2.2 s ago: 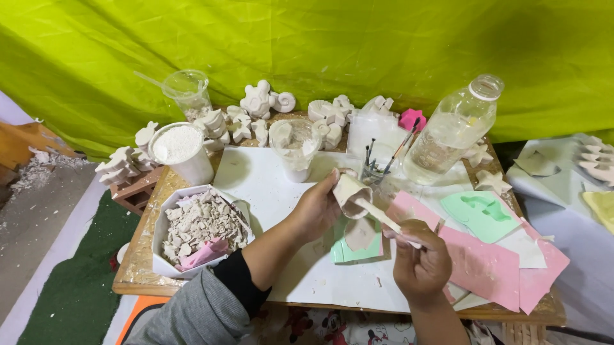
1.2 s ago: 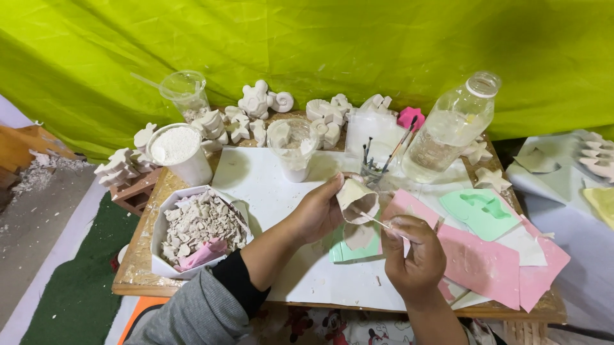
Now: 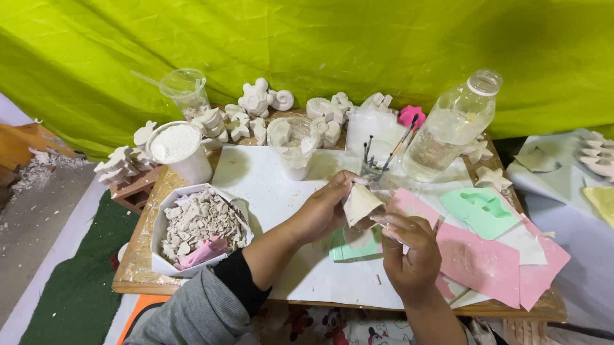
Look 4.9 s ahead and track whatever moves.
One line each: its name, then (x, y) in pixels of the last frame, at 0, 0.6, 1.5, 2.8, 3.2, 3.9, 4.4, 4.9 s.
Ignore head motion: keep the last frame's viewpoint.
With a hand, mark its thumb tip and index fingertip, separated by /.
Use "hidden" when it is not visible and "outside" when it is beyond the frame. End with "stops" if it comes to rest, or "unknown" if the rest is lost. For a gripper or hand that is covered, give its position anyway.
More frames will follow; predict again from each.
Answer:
small plaster-coated plastic cup: (361, 205) (360, 197) (352, 191) (350, 191) (352, 191) (350, 192) (350, 191) (356, 199)
flat stirring stick: (379, 222) (385, 214) (374, 213) (372, 211) (378, 209) (379, 213) (375, 213) (389, 215)
left hand: (351, 183)/(356, 187) (345, 175)/(351, 175) (332, 179)/(332, 162) (336, 169)/(338, 162) (334, 169)/(340, 163) (333, 170)/(337, 160) (332, 169)/(331, 155) (340, 174)/(340, 161)
right hand: (386, 229)/(393, 229) (392, 224)/(398, 219) (375, 221)/(373, 217) (376, 221)/(375, 210) (384, 219)/(382, 206) (381, 222)/(377, 216) (375, 222)/(373, 215) (390, 222)/(385, 211)

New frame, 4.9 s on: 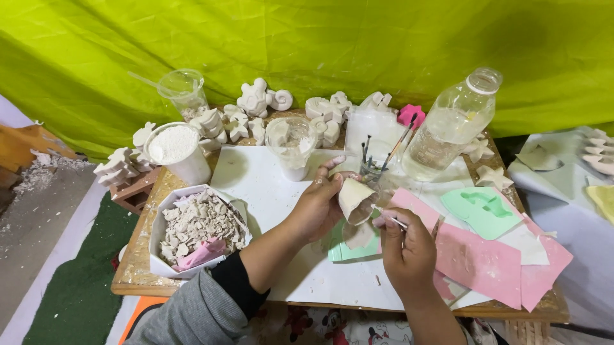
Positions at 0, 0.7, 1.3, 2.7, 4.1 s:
small plaster-coated plastic cup: (356, 200) (358, 204) (347, 191) stops
flat stirring stick: (389, 217) (383, 212) (378, 219) (382, 218) (375, 204)
left hand: (340, 175)/(339, 161) (343, 176)/(349, 165) (328, 167)/(332, 155) stops
right hand: (390, 224)/(384, 213) (390, 224)/(389, 216) (380, 224)/(369, 219) (385, 223)/(378, 218) (399, 231)/(384, 210)

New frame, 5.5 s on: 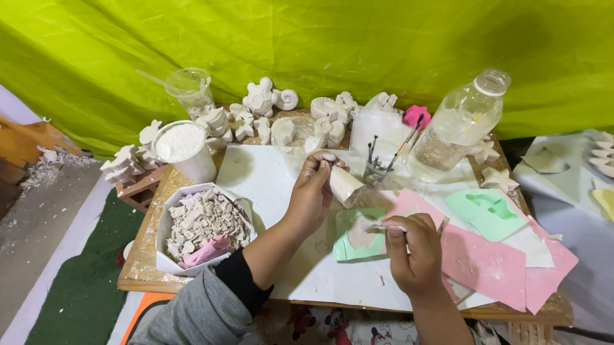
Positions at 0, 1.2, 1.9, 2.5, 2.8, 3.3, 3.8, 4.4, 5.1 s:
small plaster-coated plastic cup: (346, 187) (347, 189) (347, 189) (347, 190) (345, 189) (354, 195) (366, 206) (359, 199) (349, 188)
flat stirring stick: (384, 226) (395, 227) (394, 226) (396, 229) (401, 228) (386, 217) (394, 216) (396, 217) (397, 212)
left hand: (326, 163)/(328, 160) (328, 164)/(332, 162) (328, 164)/(332, 162) (331, 173)/(333, 164) (329, 173)/(329, 164) (339, 176)/(341, 167) (353, 185)/(357, 180) (347, 180)/(347, 171) (333, 173)/(333, 159)
right hand: (393, 229)/(386, 223) (425, 230)/(406, 230) (426, 234)/(407, 229) (422, 239)/(405, 231) (429, 240)/(412, 233) (407, 236)/(395, 223) (399, 221)/(395, 214) (402, 220)/(392, 211) (426, 217)/(417, 215)

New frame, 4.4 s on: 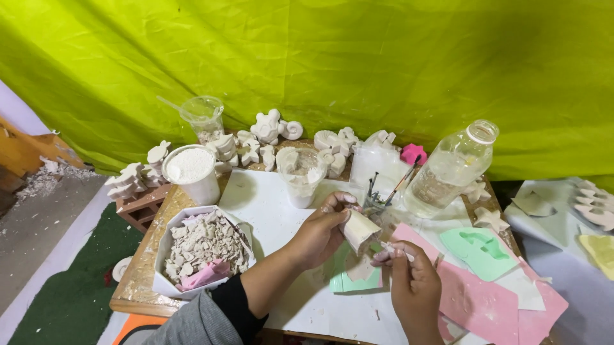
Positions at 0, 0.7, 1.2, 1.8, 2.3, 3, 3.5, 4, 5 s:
small plaster-coated plastic cup: (360, 231) (351, 219) (348, 217) (349, 219) (350, 220) (354, 226) (371, 242) (338, 214) (339, 219)
flat stirring stick: (394, 250) (396, 246) (387, 279) (374, 278) (377, 288) (395, 270) (401, 255) (380, 245) (343, 227)
green silicone mold with round cavity: (357, 270) (357, 270) (357, 270) (357, 270) (357, 270) (357, 270) (357, 270) (357, 270) (368, 280)
left hand: (348, 211)/(349, 203) (335, 204)/(336, 191) (330, 201)/(333, 189) (335, 204)/(336, 191) (335, 203)/(337, 192) (339, 206)/(342, 198) (359, 258)/(380, 220) (349, 229)/(340, 202) (340, 260)/(330, 248)
right hand: (400, 254)/(390, 244) (423, 252)/(415, 249) (410, 304)/(405, 288) (387, 309)/(380, 296) (393, 315)/(387, 304) (420, 300)/(417, 288) (409, 266)/(403, 248) (387, 297)/(385, 277) (388, 295)/(390, 294)

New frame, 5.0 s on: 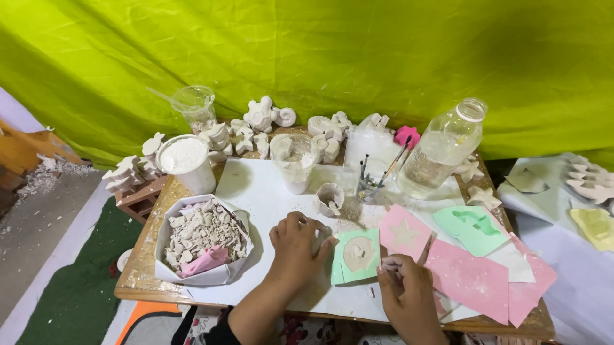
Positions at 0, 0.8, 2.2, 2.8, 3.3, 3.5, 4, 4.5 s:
left hand: (333, 240)/(323, 229) (335, 246)/(325, 255) (336, 252)/(329, 249) (336, 253)/(331, 252) (337, 255)/(332, 251) (334, 253)/(326, 253) stops
right hand: (379, 270)/(381, 269) (381, 266)/(386, 268) (386, 272)/(405, 269) (390, 270)/(408, 266) (388, 268)/(405, 262) (383, 266)/(399, 261) (381, 267)/(393, 264) (373, 260)/(390, 259)

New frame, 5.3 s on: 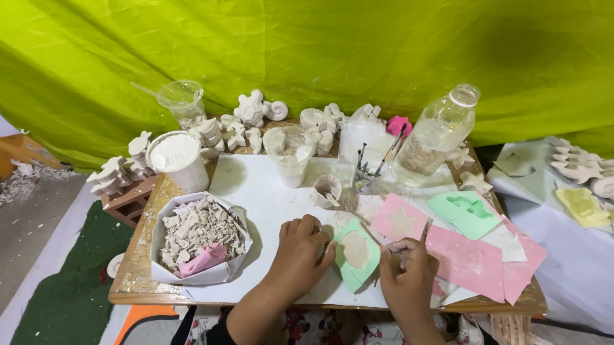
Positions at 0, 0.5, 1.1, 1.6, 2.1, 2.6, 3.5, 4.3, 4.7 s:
pink rectangular sheet: (465, 263) (465, 263) (464, 261) (479, 246) (487, 250) (466, 253) (522, 239) (454, 251) (433, 259)
left hand: (334, 245)/(325, 248) (329, 237)/(326, 234) (328, 233)/(327, 237) (329, 236)/(333, 215) (331, 237)/(336, 223) (326, 249)/(337, 210) (330, 258)/(341, 222) (325, 246)/(344, 220) (328, 247)/(345, 221)
right hand: (380, 255)/(393, 247) (397, 249)/(409, 255) (468, 291)/(471, 255) (511, 267)/(507, 263) (501, 266)/(512, 261) (466, 267)/(477, 269) (526, 246)/(537, 246) (449, 259)/(455, 265) (436, 271)/(443, 282)

